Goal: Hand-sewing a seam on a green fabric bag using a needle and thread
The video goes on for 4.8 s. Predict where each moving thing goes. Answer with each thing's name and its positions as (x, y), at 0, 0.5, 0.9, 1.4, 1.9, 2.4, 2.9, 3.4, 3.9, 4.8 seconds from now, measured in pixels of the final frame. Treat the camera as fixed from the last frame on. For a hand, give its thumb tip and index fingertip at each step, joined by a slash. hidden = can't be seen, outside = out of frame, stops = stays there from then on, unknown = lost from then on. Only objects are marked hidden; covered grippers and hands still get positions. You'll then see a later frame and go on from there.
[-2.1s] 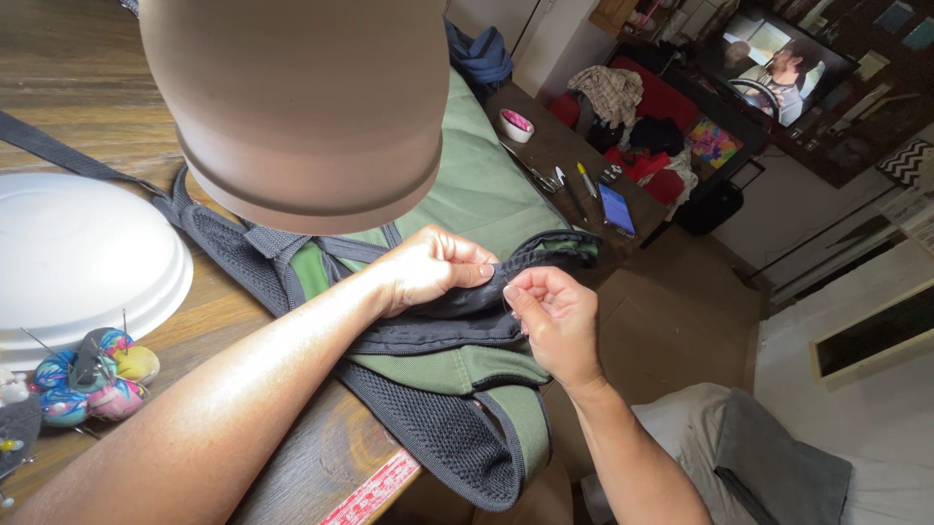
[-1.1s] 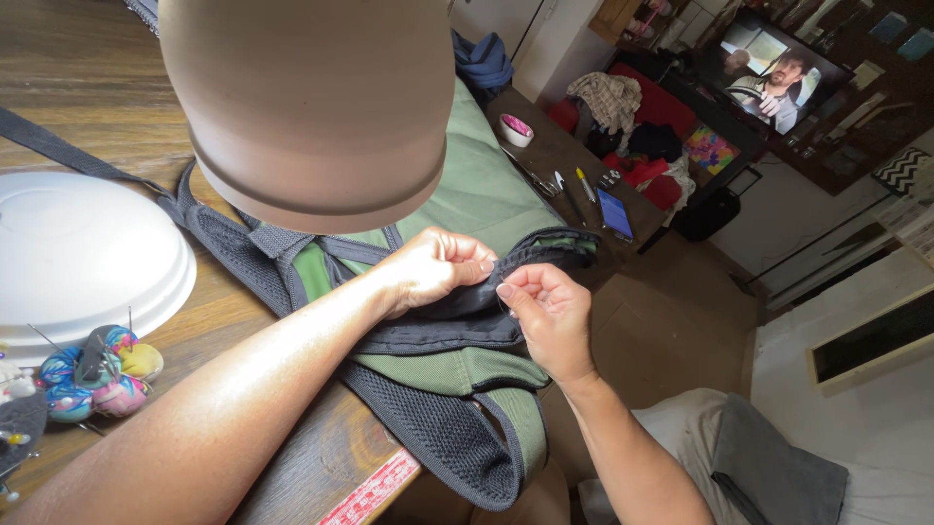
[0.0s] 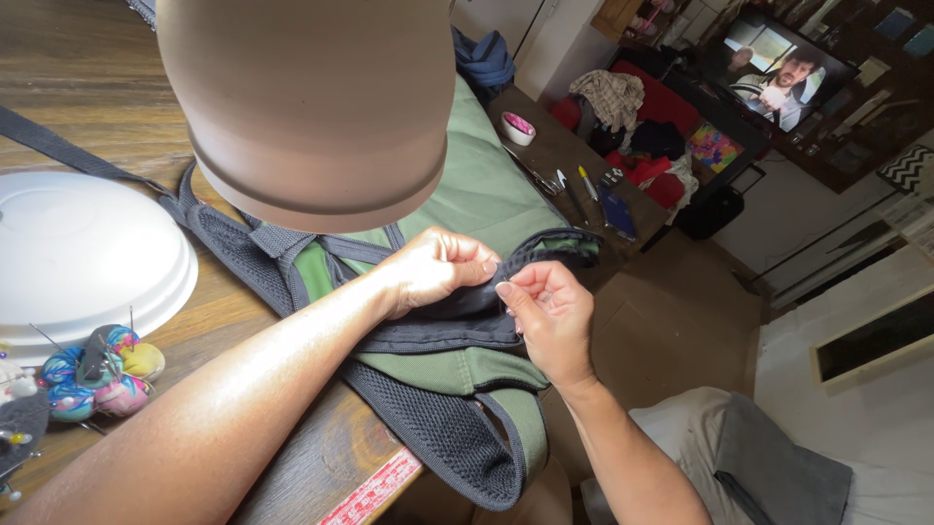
sewing needle with thread: (498, 281) (500, 281) (492, 266) (621, 242) (537, 306) (503, 302) (502, 297) (493, 293) (493, 287) (392, 389)
left hand: (494, 270)/(501, 274) (495, 274)/(501, 278) (491, 285)/(496, 276) (496, 282)/(501, 280) (488, 308)/(493, 288) (489, 301)/(497, 286) (490, 298)/(498, 285) (489, 289)/(498, 282) stops
right hand: (500, 283)/(514, 281) (496, 276)/(502, 259) (497, 262)/(499, 264) (715, 189)/(717, 193) (548, 302)/(550, 304) (509, 305)/(510, 307) (509, 298)/(509, 298) (501, 292)/(511, 285) (491, 290)/(497, 267) (407, 392)/(407, 388)

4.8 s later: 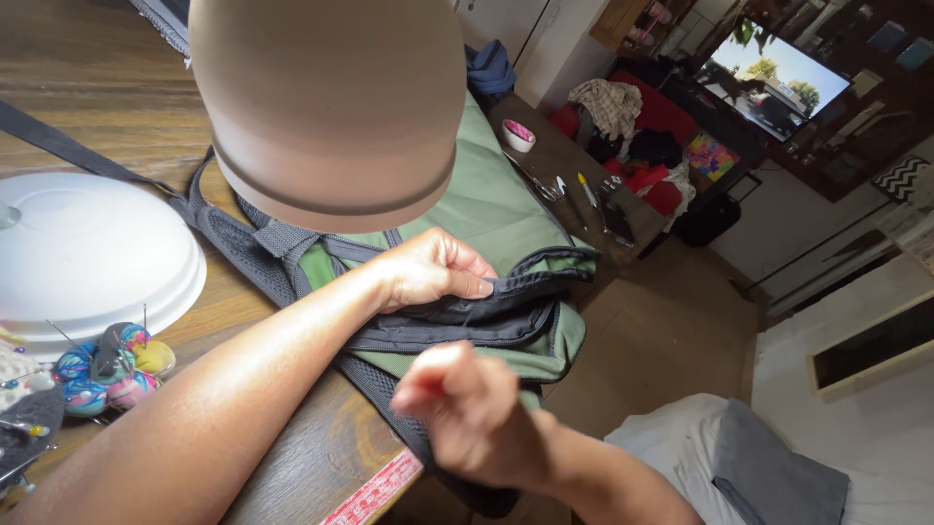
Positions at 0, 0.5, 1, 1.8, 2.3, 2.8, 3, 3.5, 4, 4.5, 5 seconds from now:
sewing needle with thread: (400, 388) (496, 273) (554, 298) (499, 299) (497, 298) (493, 293) (494, 294) (492, 296) (495, 308) (479, 286) (638, 193)
left hand: (490, 294)/(496, 290) (477, 309)/(484, 297) (481, 303)/(490, 290) (484, 304)/(495, 289) (484, 303)/(496, 286) (483, 303)/(494, 284) (483, 302)/(494, 284) (482, 301)/(493, 284) (483, 302)/(493, 286) stops
right hand: (415, 391)/(414, 387) (506, 267)/(511, 268) (561, 299)/(561, 299) (505, 302)/(505, 310) (501, 298)/(502, 303) (493, 293)/(498, 296) (497, 293)/(502, 297) (494, 294)/(501, 298) (488, 307)/(497, 307) (488, 287)/(490, 283) (665, 176)/(655, 184)

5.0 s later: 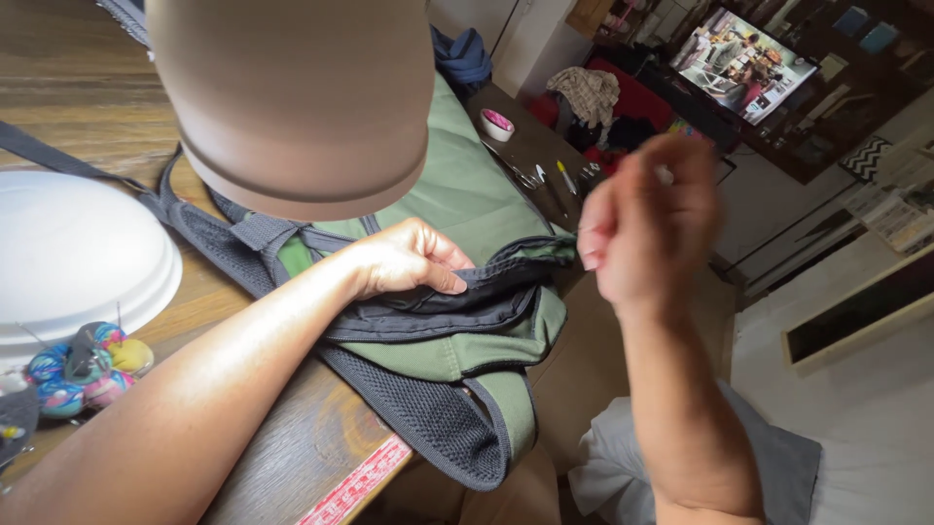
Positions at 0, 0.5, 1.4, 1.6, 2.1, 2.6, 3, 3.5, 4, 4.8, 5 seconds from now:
sewing needle with thread: (610, 175) (503, 278) (480, 280) (478, 277) (477, 278) (472, 276) (471, 274) (475, 276) (473, 280) (470, 271) (470, 253)
left hand: (467, 296)/(478, 280) (459, 311)/(463, 285) (467, 283)/(474, 270) stops
right hand: (634, 157)/(626, 166) (515, 272)/(520, 275) (485, 280)/(488, 279) (484, 277)/(486, 280) (480, 284)/(482, 287) (474, 281)/(479, 283) (473, 278)/(481, 279) (476, 281)/(481, 281) (475, 283)/(487, 278) (466, 278)/(474, 255) (479, 264)/(472, 256)

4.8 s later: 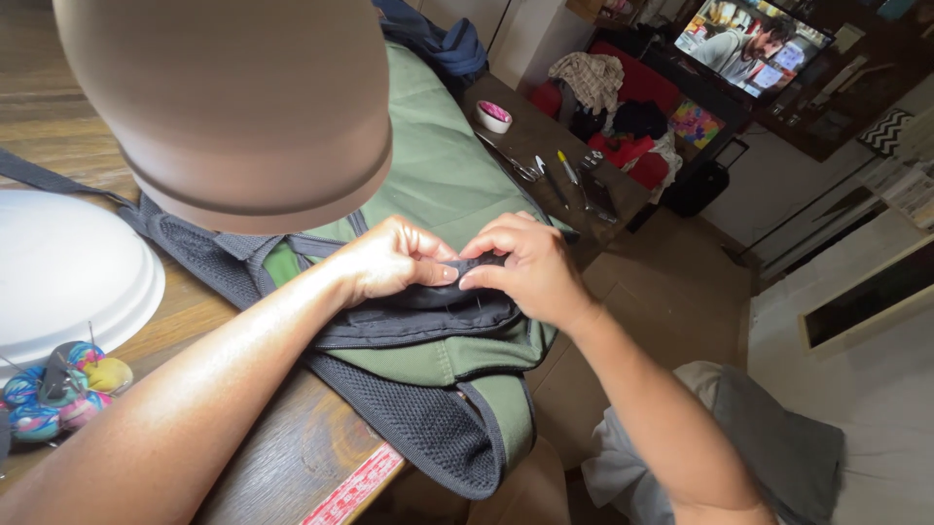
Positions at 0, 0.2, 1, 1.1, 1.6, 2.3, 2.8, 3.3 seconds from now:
right hand: (459, 278)/(466, 254) (472, 262)/(465, 254) (428, 303)/(417, 302) (377, 372)/(372, 369) (481, 285)/(484, 287) stops

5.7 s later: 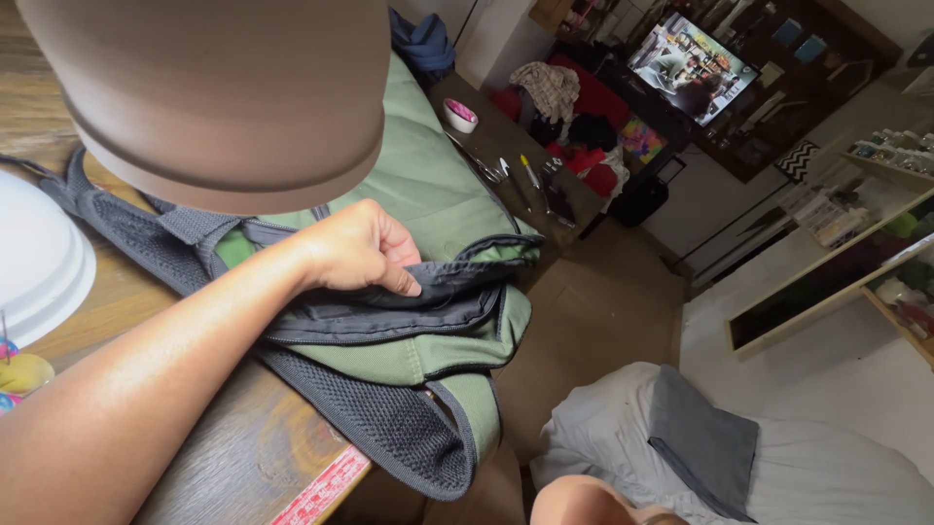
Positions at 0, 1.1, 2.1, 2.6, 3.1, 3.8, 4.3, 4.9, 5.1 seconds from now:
sewing needle with thread: hidden (422, 254) (455, 187) (531, 170) (459, 272) (444, 271) (442, 268) (437, 271) (437, 275)
left hand: (418, 296)/(416, 279) (422, 272)/(431, 258) (430, 278)/(444, 264) (426, 276)/(441, 265) (428, 268)/(439, 261) (427, 265)/(440, 254) (428, 256)/(438, 255) (428, 264)/(436, 259) (424, 269)/(431, 265)

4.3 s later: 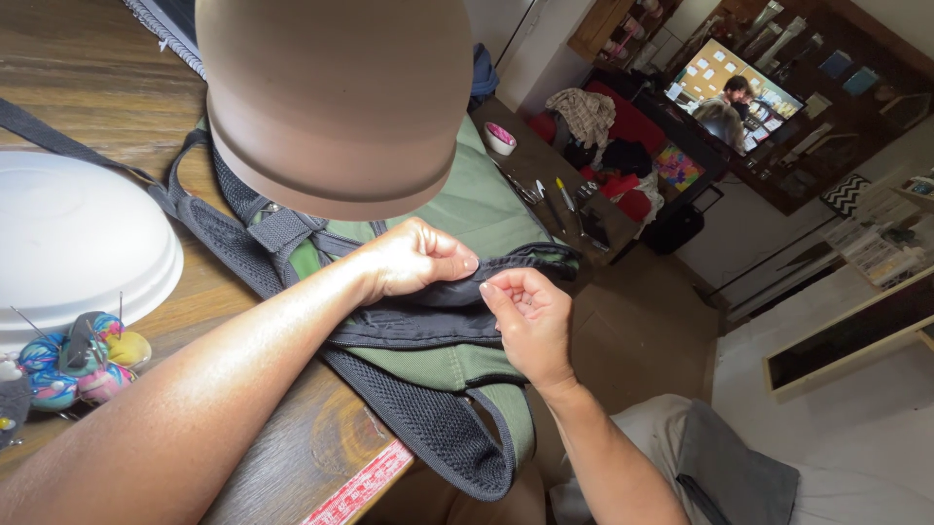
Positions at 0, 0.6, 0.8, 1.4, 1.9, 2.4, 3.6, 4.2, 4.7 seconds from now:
sewing needle with thread: (483, 280) (479, 282) (482, 285) (469, 268) (392, 313) (485, 302) (484, 290) (484, 289) (478, 284)
left hand: (472, 268)/(481, 268) (471, 275)/(479, 271) (467, 279)/(474, 277) (465, 289)/(469, 282) (468, 284)/(474, 286) (456, 315)/(465, 291) (464, 291)/(474, 279) (467, 286)/(474, 278) (468, 277)/(473, 274)
right hand: (485, 284)/(488, 283) (478, 286)/(487, 282) (478, 290)/(483, 277) (472, 267)/(474, 269) (396, 310)/(410, 320) (489, 303)/(493, 303) (487, 292)/(489, 298) (487, 286)/(489, 292) (480, 283)/(486, 284)

